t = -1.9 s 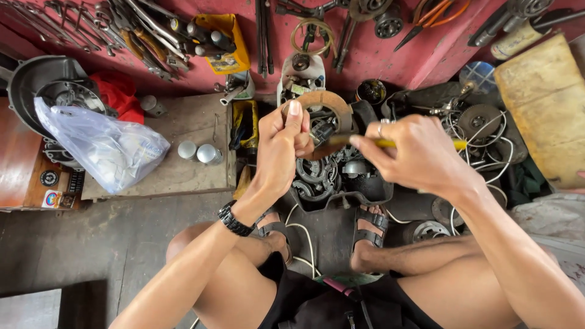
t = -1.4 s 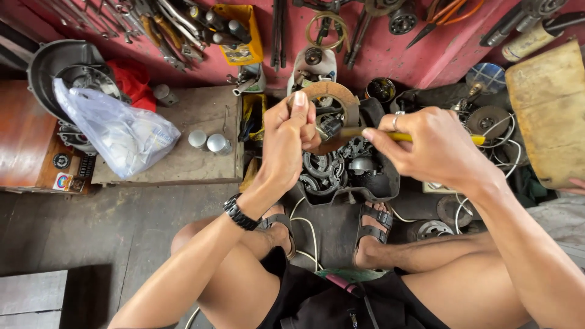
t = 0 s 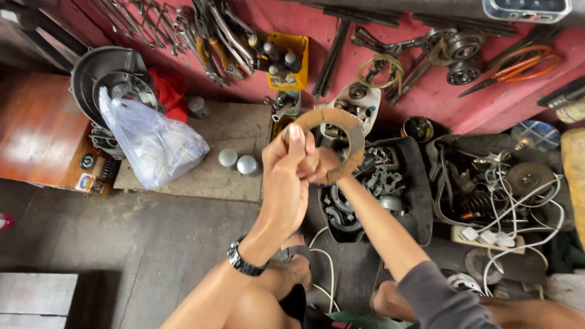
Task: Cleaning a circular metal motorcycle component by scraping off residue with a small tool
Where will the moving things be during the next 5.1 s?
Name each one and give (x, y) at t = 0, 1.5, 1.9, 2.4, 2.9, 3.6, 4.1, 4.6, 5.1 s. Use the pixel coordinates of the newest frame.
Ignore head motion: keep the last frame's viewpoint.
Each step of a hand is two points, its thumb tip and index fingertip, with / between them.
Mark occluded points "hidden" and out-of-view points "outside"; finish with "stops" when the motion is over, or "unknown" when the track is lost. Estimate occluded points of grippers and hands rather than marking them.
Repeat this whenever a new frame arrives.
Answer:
brown ring-shaped clutch plate: (327, 146) (322, 131) (321, 134) (298, 138) (292, 147) (319, 149) (321, 147) (341, 146) (355, 145)
small yellow-handled brush: hidden hidden (339, 179) (314, 190) (302, 198) (289, 230) (319, 212) (328, 195) (348, 188)
left hand: (296, 125)/(311, 153) (297, 117)/(305, 138) (281, 112)/(297, 139) (248, 122)/(267, 149) (242, 129)/(261, 154) (272, 130)/(291, 156) (273, 128)/(292, 156) (300, 123)/(317, 151) (320, 120)/(333, 147)
right hand: (345, 152)/(351, 147) (319, 137)/(320, 137) (328, 128)/(323, 132) (297, 138)/(293, 144) (281, 149)/(281, 153) (268, 180)/(272, 181) (310, 181)/(308, 182) (322, 159)/(325, 158) (339, 135)/(338, 140)

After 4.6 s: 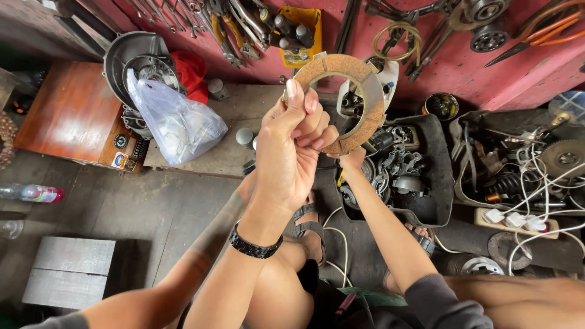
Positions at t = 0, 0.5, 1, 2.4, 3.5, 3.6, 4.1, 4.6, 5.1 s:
brown ring-shaped clutch plate: (335, 104) (352, 107) (399, 137) (410, 149) (409, 152) (409, 149) (415, 150) (410, 149) (405, 147)
small yellow-handled brush: (343, 175) (362, 166) (492, 146) (513, 184) (508, 184) (504, 179) (501, 183) (506, 185) (531, 168)
left hand: (294, 82)/(311, 110) (317, 82)/(331, 109) (378, 106)/(383, 133) (392, 120)/(400, 150) (390, 122)/(398, 152) (389, 121)/(399, 152) (396, 119)/(403, 151) (390, 119)/(397, 149) (384, 119)/(391, 148)
right hand: (337, 139)/(341, 138) (353, 113)/(352, 118) (473, 132)/(466, 156) (458, 175)/(470, 185) (452, 179)/(464, 191) (454, 173)/(466, 185) (452, 175)/(464, 187) (444, 181)/(457, 191) (479, 159)/(497, 172)

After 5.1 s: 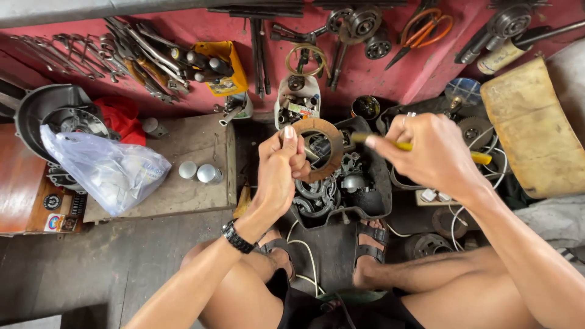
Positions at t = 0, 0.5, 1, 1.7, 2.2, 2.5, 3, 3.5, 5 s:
small yellow-handled brush: (413, 148) (406, 155) (395, 160) (399, 158) (417, 142) (409, 152) (416, 146) (388, 161) (397, 154)
right hand: (374, 148)/(392, 157) (366, 156)/(379, 164) (356, 159)/(369, 168) (356, 169)/(368, 175) (373, 137)/(389, 144) (364, 149)/(379, 158) (368, 142)/(388, 149) (352, 161)/(364, 170) (377, 153)/(356, 133)

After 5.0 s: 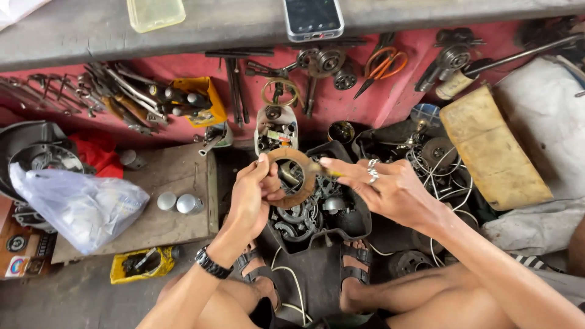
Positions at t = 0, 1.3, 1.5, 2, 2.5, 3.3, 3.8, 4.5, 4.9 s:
small yellow-handled brush: (361, 179) (359, 186) (361, 185) (359, 188) (358, 183) (351, 189) (353, 183) (358, 176) (348, 188)
right hand: (343, 179)/(323, 161) (353, 187)/(317, 180) (357, 186)/(320, 182) (353, 190)/(316, 183) (356, 184)/(317, 176) (345, 190)/(307, 186) (349, 182)/(313, 177) (351, 176)/(319, 168) (343, 188)/(305, 184)

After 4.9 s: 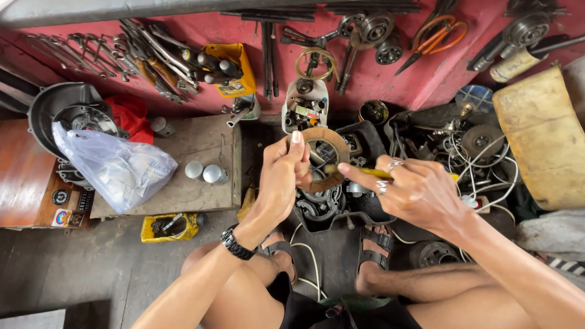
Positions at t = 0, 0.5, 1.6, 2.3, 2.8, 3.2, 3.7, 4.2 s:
brown ring-shaped clutch plate: (319, 159) (312, 157) (316, 162) (316, 162) (317, 160) (305, 156) (319, 157) (300, 147)
small yellow-handled brush: (389, 175) (399, 166) (405, 164) (399, 162) (388, 176) (399, 176) (387, 176) (405, 167)
left hand: (297, 133)/(308, 160) (292, 131)/(301, 158) (296, 136)/(304, 162) (293, 135)/(306, 162) (296, 132)/(304, 161) (283, 128)/(295, 152) (298, 128)/(308, 155) (277, 119)/(282, 146)
right hand: (383, 174)/(343, 166) (386, 166)/(355, 157) (397, 161)/(363, 152) (392, 159)/(356, 153) (379, 173)/(344, 167) (390, 177)/(354, 161) (386, 176)/(342, 165) (414, 170)/(359, 151)

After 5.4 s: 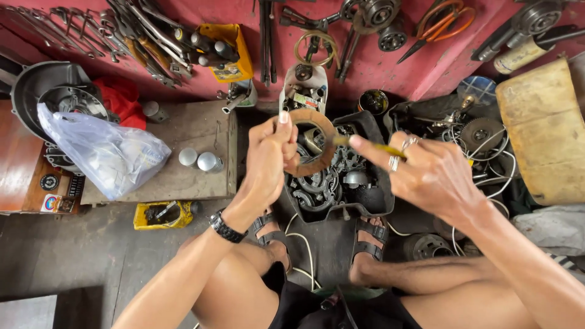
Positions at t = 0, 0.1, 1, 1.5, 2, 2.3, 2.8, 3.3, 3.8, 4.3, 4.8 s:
brown ring-shaped clutch plate: (305, 143) (311, 145) (310, 147) (316, 148) (317, 154) (318, 152) (315, 150) (321, 151) (323, 152) (321, 151) (318, 148)
small yellow-handled brush: (400, 154) (390, 157) (395, 150) (383, 159) (396, 149) (394, 157) (405, 156) (401, 159) (394, 167) (399, 160) (407, 155)
left hand: (285, 117)/(292, 143) (292, 115)/(294, 146) (291, 120)/(303, 149) (295, 121)/(305, 149) (300, 127)/(310, 155) (299, 125)/(309, 152) (298, 124)/(310, 151) (300, 125)/(313, 152) (302, 126)/(312, 154) (300, 124)/(309, 152) (298, 122)/(308, 149)
right hand: (405, 155)/(358, 140) (400, 160)/(346, 148) (396, 147)/(356, 145) (381, 156)/(346, 157) (376, 153)/(353, 144) (372, 154)/(370, 171) (380, 152)/(385, 166) (372, 155)/(380, 168) (363, 169)/(375, 179) (369, 161)/(378, 176) (380, 154)/(394, 171)

